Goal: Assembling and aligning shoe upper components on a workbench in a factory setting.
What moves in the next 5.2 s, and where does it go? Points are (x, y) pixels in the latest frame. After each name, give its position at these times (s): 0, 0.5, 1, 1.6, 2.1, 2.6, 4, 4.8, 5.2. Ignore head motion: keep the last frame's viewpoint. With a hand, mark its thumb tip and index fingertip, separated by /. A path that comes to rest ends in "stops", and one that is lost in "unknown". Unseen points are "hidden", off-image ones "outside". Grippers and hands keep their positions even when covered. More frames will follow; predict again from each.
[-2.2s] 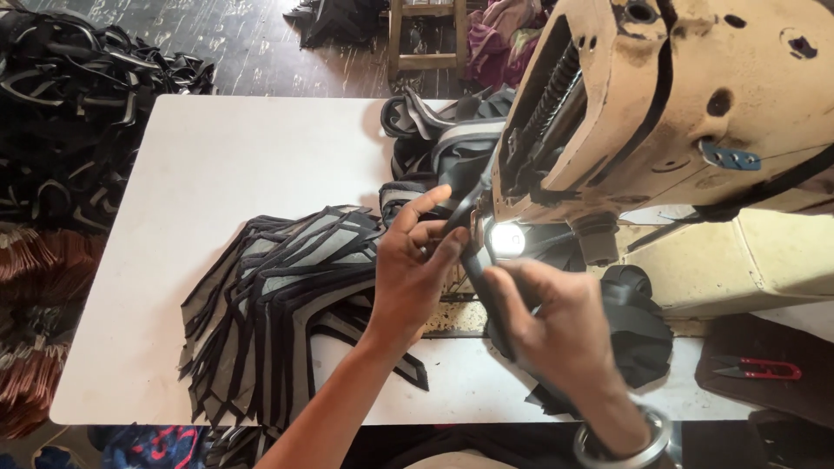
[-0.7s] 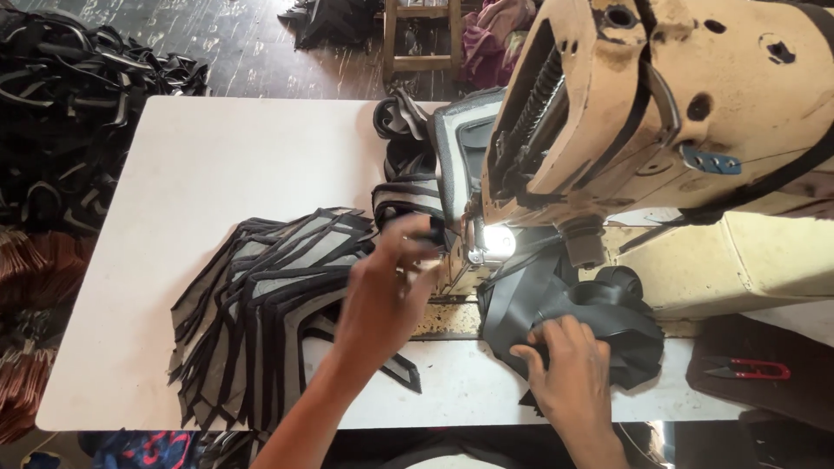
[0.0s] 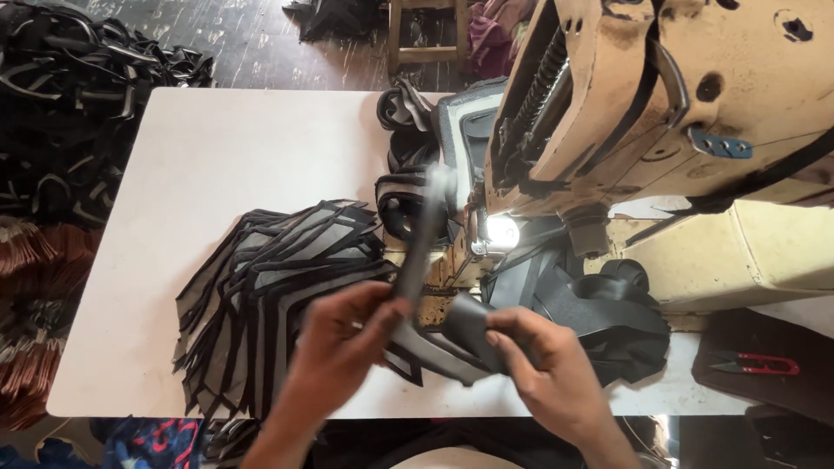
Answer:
grey and black V-shaped strip: (407, 326) (459, 386) (444, 448) (446, 383) (465, 311) (473, 246) (455, 168) stops
grey and black V-shaped strip: hidden hidden hidden hidden hidden hidden hidden (263, 277) (422, 331)
black leather piece: (476, 326) (479, 373) hidden hidden hidden hidden hidden hidden hidden
black leather piece: hidden hidden hidden hidden hidden hidden hidden (526, 318) (464, 312)
left hand: (404, 316)/(413, 313) (460, 324)/(470, 312) (458, 313)/(456, 265) (460, 250)/(454, 206) (461, 307)/(465, 273) (466, 248)/(457, 209) (464, 207)/(451, 173) (288, 313)/(286, 306) (422, 313)/(431, 302)
right hand: (492, 345)/(478, 331) (482, 388)/(479, 390) outside/(477, 467) (466, 402)/(470, 400) (484, 330)/(475, 314) (496, 273)/(489, 264) (498, 278)/(488, 283) (538, 351)/(534, 297) (491, 343)/(473, 308)

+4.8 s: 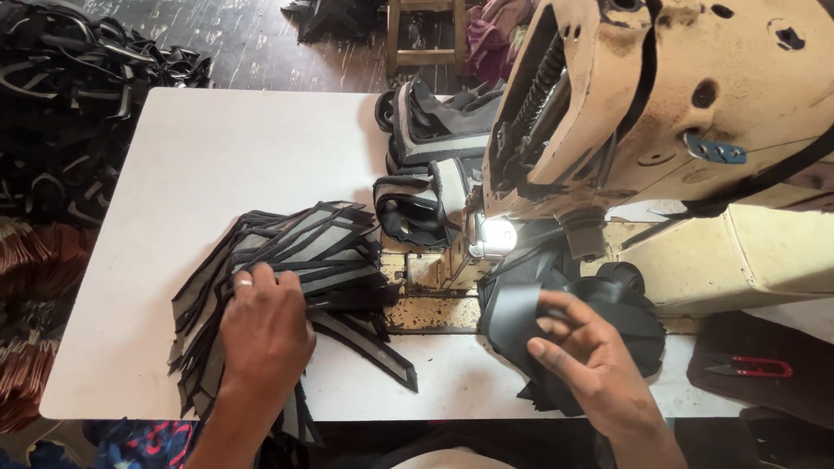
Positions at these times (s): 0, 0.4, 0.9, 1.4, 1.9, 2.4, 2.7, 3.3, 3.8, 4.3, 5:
grey and black V-shaped strip: (261, 276) (419, 329) (451, 385) (449, 421) (449, 371) (462, 305) (462, 268) (462, 203) (467, 128) (432, 107) (450, 107)
black leather piece: (524, 319) (462, 312) (467, 386) hidden hidden hidden hidden hidden hidden hidden hidden
left hand: (285, 312)/(284, 306) (420, 313)/(429, 302) (448, 303)/(454, 288) (464, 288)/(461, 251) (464, 251)/(456, 208) (459, 300)/(463, 274) (462, 279)/(463, 257) (452, 302)/(457, 279) (456, 269)/(456, 223) (446, 231)/(424, 184) (321, 294)/(301, 304)
right hand: (535, 352)/(531, 298) (488, 344)/(470, 309) (476, 407)/(468, 393) (467, 452)/(472, 447) (473, 388)/(468, 376) (487, 324)/(477, 307) (488, 280)/(484, 274) (466, 337)/(464, 333) (472, 289)/(460, 288) (479, 307)/(488, 310) (519, 346)/(526, 329)

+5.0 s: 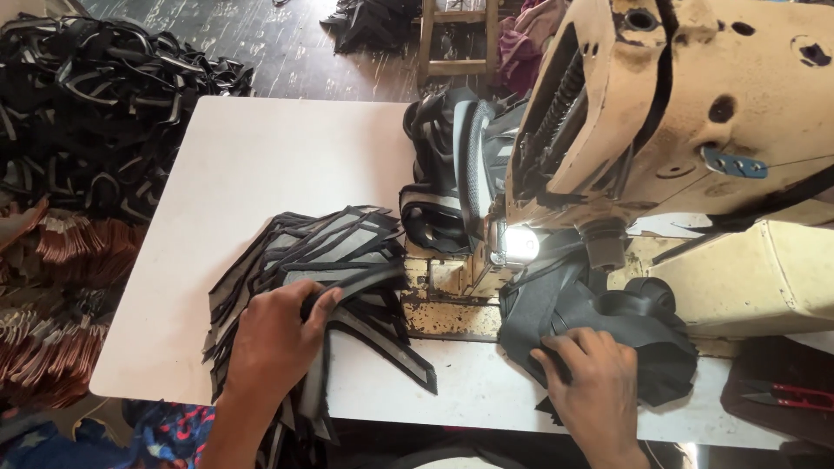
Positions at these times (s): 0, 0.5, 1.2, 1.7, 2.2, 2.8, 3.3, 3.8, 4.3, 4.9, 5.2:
grey and black V-shaped strip: (310, 289) (348, 318) (464, 364) (457, 406) (464, 444) (461, 450) (461, 444) (460, 435) (466, 429) stops
black leather piece: (554, 332) (561, 384) (485, 367) hidden hidden hidden hidden hidden hidden hidden hidden
left hand: (341, 298)/(321, 306) (337, 282)/(371, 278) (460, 336)/(475, 326) (460, 325)/(463, 311) (473, 316)/(472, 278) (491, 311)/(497, 293) (487, 302)/(491, 282) (483, 295)/(484, 268) (489, 293)/(492, 265) stops
right hand: (537, 360)/(545, 344) (594, 370)/(576, 333) (487, 375)/(479, 379) (474, 422)/(471, 407) (482, 459)/(486, 455) (478, 463)/(491, 460) (478, 458)/(482, 447) (482, 453)/(486, 436) (485, 448)/(492, 432) stops

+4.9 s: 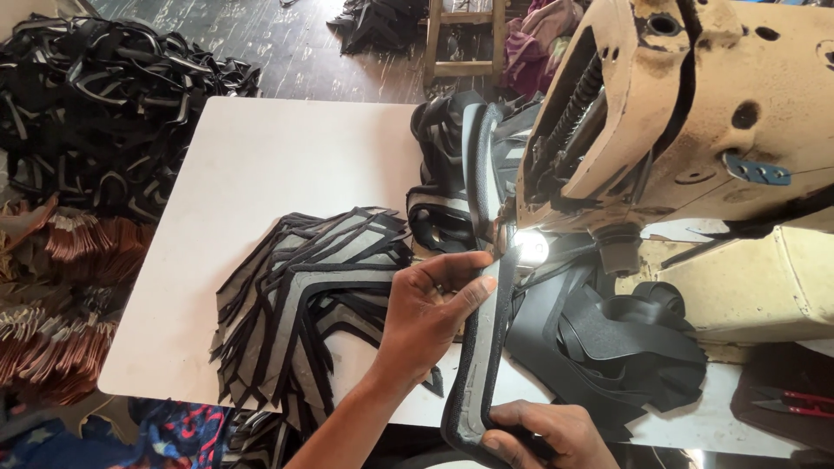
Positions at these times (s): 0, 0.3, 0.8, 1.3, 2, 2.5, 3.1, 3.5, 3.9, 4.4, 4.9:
grey and black V-shaped strip: (468, 427) (469, 426) (473, 367) (484, 305) (492, 229) (493, 185) (475, 94) (434, 120) stops
grey and black V-shaped strip: hidden hidden hidden hidden hidden hidden hidden (276, 283) (407, 342) (481, 380) (464, 403)
black leather piece: hidden hidden hidden hidden hidden hidden hidden (565, 327) (501, 327) (495, 369) hidden
left hand: (490, 288)/(491, 261) (491, 286)/(492, 258) (492, 281)/(485, 224) (481, 308)/(488, 285) (482, 298)/(478, 239) (475, 306)/(478, 267) (484, 223)/(476, 186) (292, 300)/(297, 264) (409, 321)/(420, 322) (475, 372)/(487, 340) (463, 328)/(466, 310)
right hand: (488, 445)/(493, 429) (489, 446)/(494, 430) (495, 384)/(489, 368) (514, 319)/(500, 302) (490, 338)/(486, 330) (487, 333)/(478, 329) (509, 303)/(507, 310) (552, 346)/(560, 344) (519, 358)/(510, 315) (519, 394)/(501, 381) (486, 423)/(484, 406)

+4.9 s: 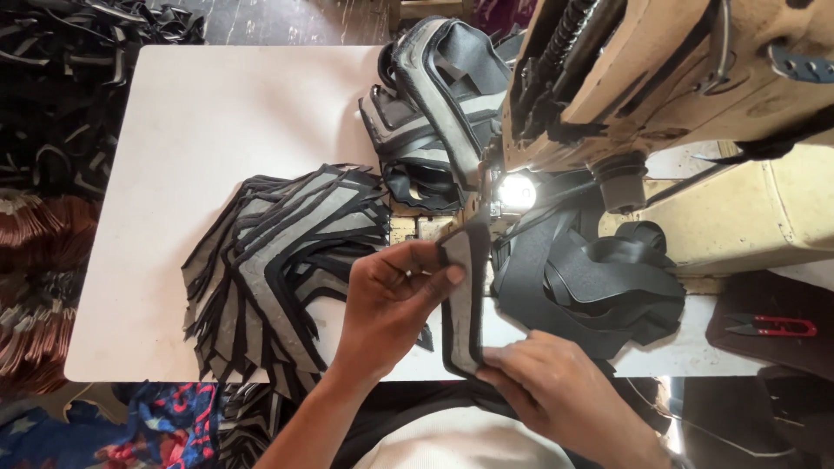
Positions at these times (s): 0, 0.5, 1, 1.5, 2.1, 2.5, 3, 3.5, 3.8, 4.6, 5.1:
grey and black V-shaped strip: (461, 362) (457, 404) (460, 335) (471, 268) (477, 204) (469, 175) (466, 95) (450, 54) stops
grey and black V-shaped strip: hidden hidden hidden hidden hidden hidden hidden hidden (259, 237) (449, 323) (478, 347)
black leather piece: hidden hidden hidden hidden hidden hidden hidden hidden (552, 277) (494, 301) (497, 324)
left hand: (460, 283)/(462, 263) (476, 255)/(483, 231) (471, 204)/(456, 152) (465, 264)/(470, 235) (465, 194)/(439, 140) (458, 263)/(459, 229) (460, 236)/(460, 194) (470, 159)/(458, 119) (296, 253)/(277, 216) (447, 300)/(461, 287) (469, 310)/(480, 297)
right hand: (487, 380)/(483, 363) (479, 426)/(490, 421) (484, 354)/(486, 335) (502, 287)/(486, 263) (498, 235)/(487, 223) (478, 290)/(475, 277) (476, 257)/(466, 256) (487, 249)/(490, 253) (527, 311)/(541, 293) (513, 308)/(516, 304) (502, 345)/(511, 358)

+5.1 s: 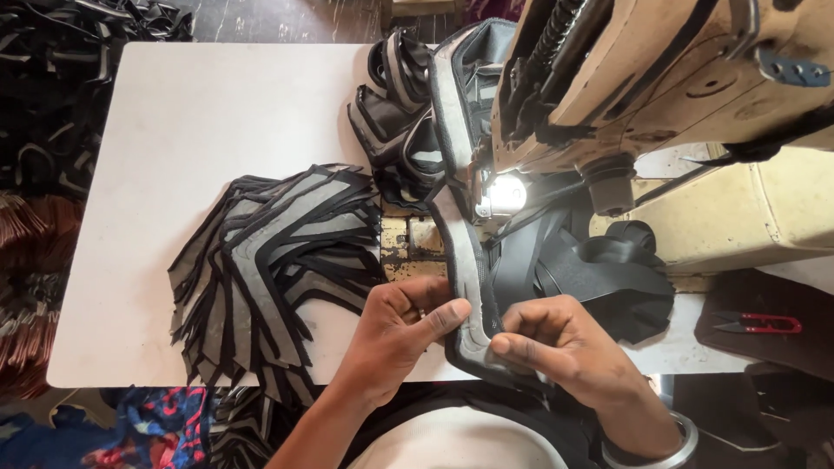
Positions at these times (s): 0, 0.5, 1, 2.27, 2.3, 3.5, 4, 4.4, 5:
grey and black V-shaped strip: (474, 349) (449, 379) (456, 403) (458, 249) (460, 244) (453, 106) (445, 52) stops
grey and black V-shaped strip: (242, 254) (242, 254) (242, 254) (242, 254) (242, 254) (242, 254) (242, 254) (230, 257) (457, 319)
black leather piece: hidden hidden hidden hidden hidden hidden hidden (548, 281) (476, 294)
left hand: (465, 312)/(476, 298) (454, 304)/(460, 275) (467, 267)/(464, 223) (458, 264)/(462, 241) (461, 262)/(462, 240) (456, 230)/(455, 186) (437, 176)/(423, 137) (236, 271)/(224, 232) (446, 279)/(464, 270)
right hand: (498, 346)/(507, 359) (468, 383)/(475, 393) (469, 416)/(475, 425) (491, 266)/(474, 258) (490, 261)/(476, 255) (477, 251)/(464, 249) (495, 276)/(504, 272) (534, 302)/(541, 292) (487, 321)/(473, 295)

